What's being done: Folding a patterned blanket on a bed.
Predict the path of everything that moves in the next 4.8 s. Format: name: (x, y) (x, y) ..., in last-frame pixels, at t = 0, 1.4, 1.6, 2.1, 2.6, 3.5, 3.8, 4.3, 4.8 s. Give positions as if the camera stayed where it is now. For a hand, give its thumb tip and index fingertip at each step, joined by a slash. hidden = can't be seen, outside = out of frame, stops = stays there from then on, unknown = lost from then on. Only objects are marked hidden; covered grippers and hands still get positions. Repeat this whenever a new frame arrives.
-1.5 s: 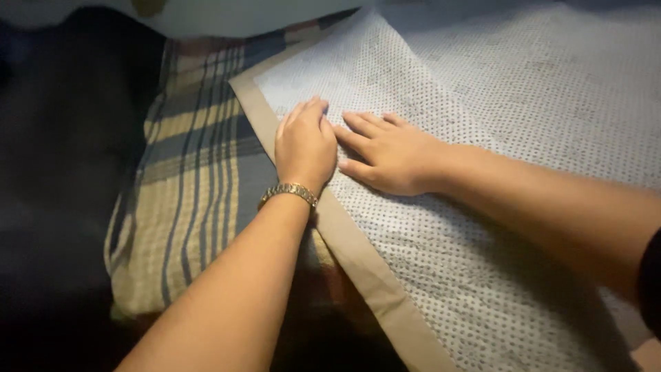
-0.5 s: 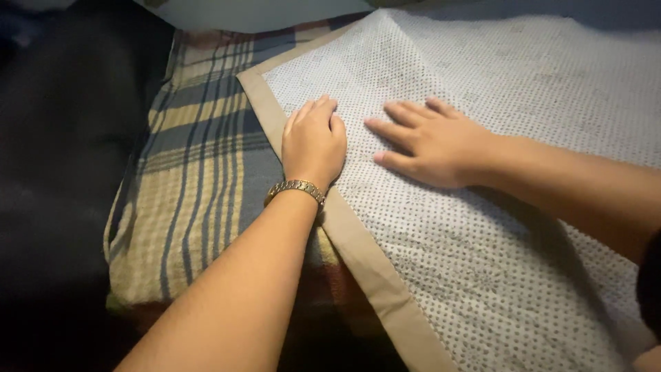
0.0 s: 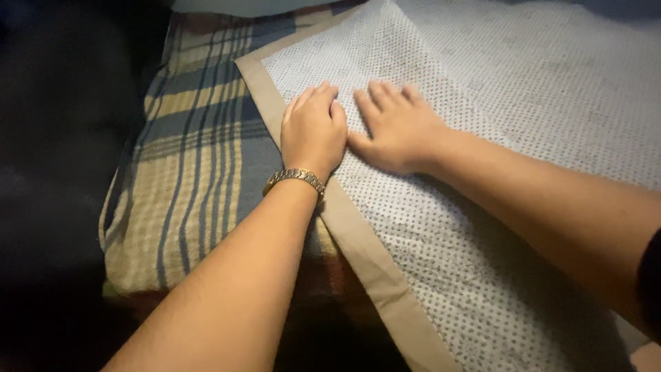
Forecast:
left hand: (335, 102)/(336, 90) (333, 101)/(332, 88) (331, 100)/(332, 87) (327, 98)/(293, 80) (326, 99)/(296, 82) (332, 96)/(329, 93) stops
right hand: (351, 126)/(365, 82) (344, 138)/(346, 95) (343, 143)/(344, 99) (341, 131)/(339, 91) (341, 127)/(338, 92) (362, 119)/(357, 116) (349, 118)/(343, 97) (344, 121)/(342, 85) (365, 131)/(363, 92)

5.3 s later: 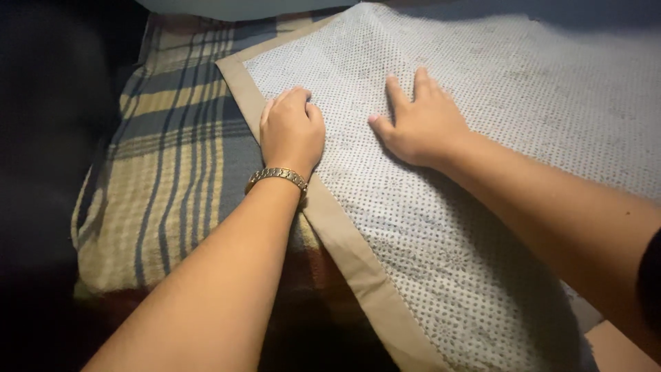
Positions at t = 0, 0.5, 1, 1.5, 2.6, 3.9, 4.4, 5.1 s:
beige star-patterned blanket with dotted white backing: (480, 160) (480, 160) (480, 160) (476, 158) (478, 163) (479, 166) (479, 165) (471, 170)
left hand: (309, 103)/(309, 96) (307, 99)/(279, 85) (309, 96)/(257, 83) (311, 100)/(279, 85) (314, 104)/(308, 92) (301, 103)/(293, 85) (321, 119)/(325, 119) (375, 119)/(390, 86)
right hand: (374, 115)/(394, 73) (358, 132)/(376, 92) (356, 131)/(375, 90) (358, 131)/(371, 94) (356, 131)/(372, 93) (358, 131)/(373, 93) (402, 84)/(430, 50) (419, 91)/(421, 81)

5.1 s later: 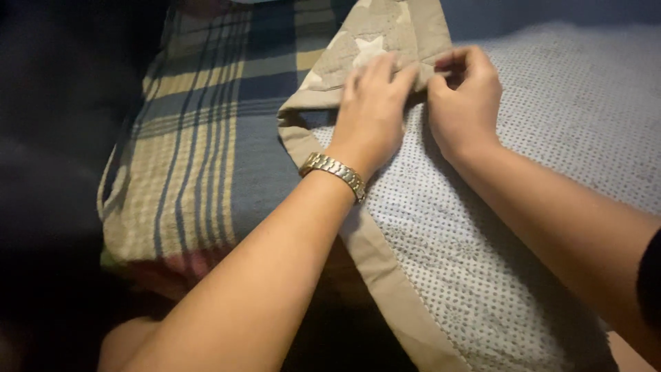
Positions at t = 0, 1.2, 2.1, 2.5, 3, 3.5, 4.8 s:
beige star-patterned blanket with dotted white backing: (491, 160) (497, 153) (501, 147) (501, 147) (513, 149) (517, 132) (511, 132)
left hand: (391, 104)/(408, 70) (405, 104)/(378, 73) (369, 88)/(330, 62) (351, 87)/(330, 65) (331, 89)/(272, 77) (405, 50)/(356, 67) (409, 83)/(402, 74)
right hand: (439, 75)/(442, 65) (435, 75)/(425, 77) (391, 100)/(390, 71) (378, 126)/(375, 91) (400, 118)/(423, 64) (392, 95)/(381, 70) (454, 90)/(480, 56)

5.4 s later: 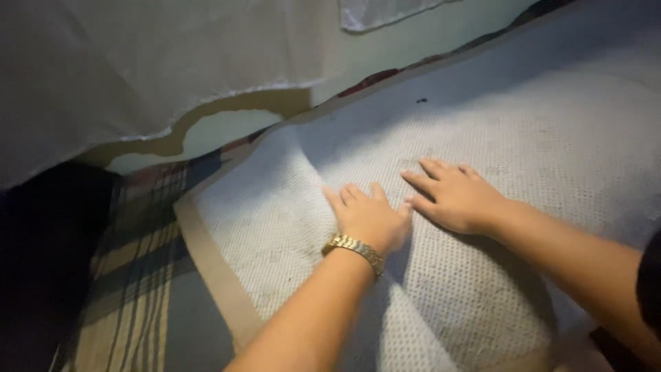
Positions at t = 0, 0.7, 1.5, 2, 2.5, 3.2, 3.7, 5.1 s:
beige star-patterned blanket with dotted white backing: (465, 202) (464, 198) (464, 198) (464, 198) (476, 210) (462, 209) (472, 213) (418, 197)
left hand: (407, 205)/(370, 186) (403, 191)/(392, 165) (400, 186)/(386, 164) (404, 183)/(383, 160) (404, 204)/(384, 179) (392, 208)/(381, 202) (399, 222)/(377, 193) (391, 224)/(375, 194)
right hand: (411, 198)/(408, 168) (416, 225)/(417, 189) (403, 202)/(402, 167) (406, 206)/(402, 174) (402, 263)/(393, 228) (397, 250)/(387, 207) (418, 210)/(415, 180) (395, 206)/(392, 174)

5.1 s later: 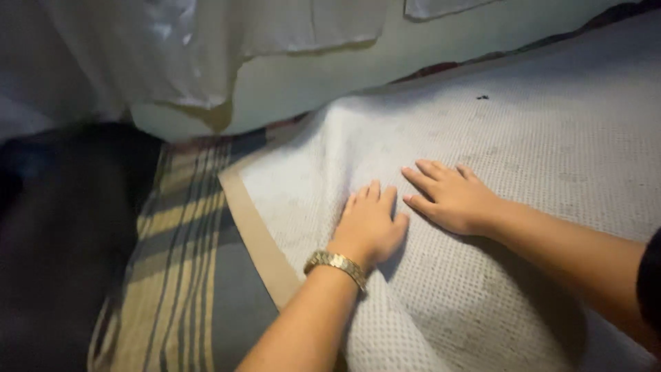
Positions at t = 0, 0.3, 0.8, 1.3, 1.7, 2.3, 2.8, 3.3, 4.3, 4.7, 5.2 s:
beige star-patterned blanket with dotted white backing: (475, 202) (475, 202) (475, 202) (475, 202) (475, 202) (475, 202) (474, 208) (478, 212) (467, 221) (483, 221) (466, 228)
left hand: (404, 217)/(389, 187) (411, 212)/(392, 179) (410, 210)/(390, 175) (408, 205)/(392, 170) (411, 205)/(393, 171) (406, 208)/(388, 173) (393, 212)/(366, 187) (384, 214)/(367, 192) (316, 170)/(299, 162) (322, 215)/(270, 203) (264, 204)/(255, 181)
right hand: (409, 200)/(408, 168) (410, 166)/(422, 144) (404, 150)/(419, 129) (400, 156)/(403, 136) (401, 158)/(404, 133) (415, 217)/(407, 188) (423, 208)/(423, 176) (416, 226)/(398, 196) (404, 221)/(405, 188) (327, 215)/(342, 208) (315, 238)/(336, 190)

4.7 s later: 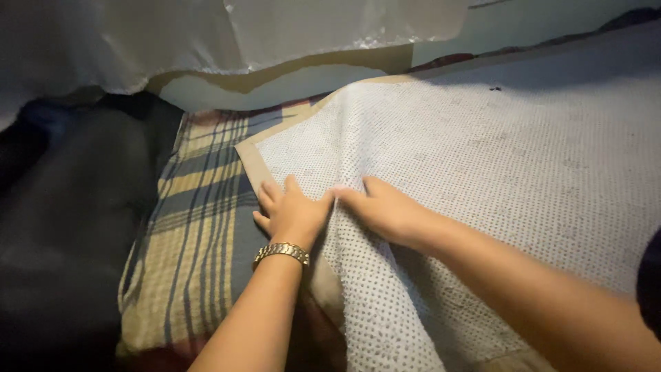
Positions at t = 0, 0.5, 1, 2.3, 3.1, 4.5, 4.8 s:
beige star-patterned blanket with dotted white backing: (485, 202) (472, 206) (463, 208) (430, 210) (445, 203) (417, 200) (412, 198)
left hand: (334, 193)/(286, 179) (281, 179)/(273, 157) (297, 188)/(321, 170) (243, 180)/(247, 167) (326, 202)/(346, 176) (353, 196)/(320, 160) (354, 195)/(313, 158)
right hand: (339, 191)/(354, 187) (327, 213)/(350, 170) (379, 135)/(372, 152) (323, 134)/(322, 131) (363, 166)/(362, 168) (382, 149)/(398, 127) (347, 179)/(345, 158)

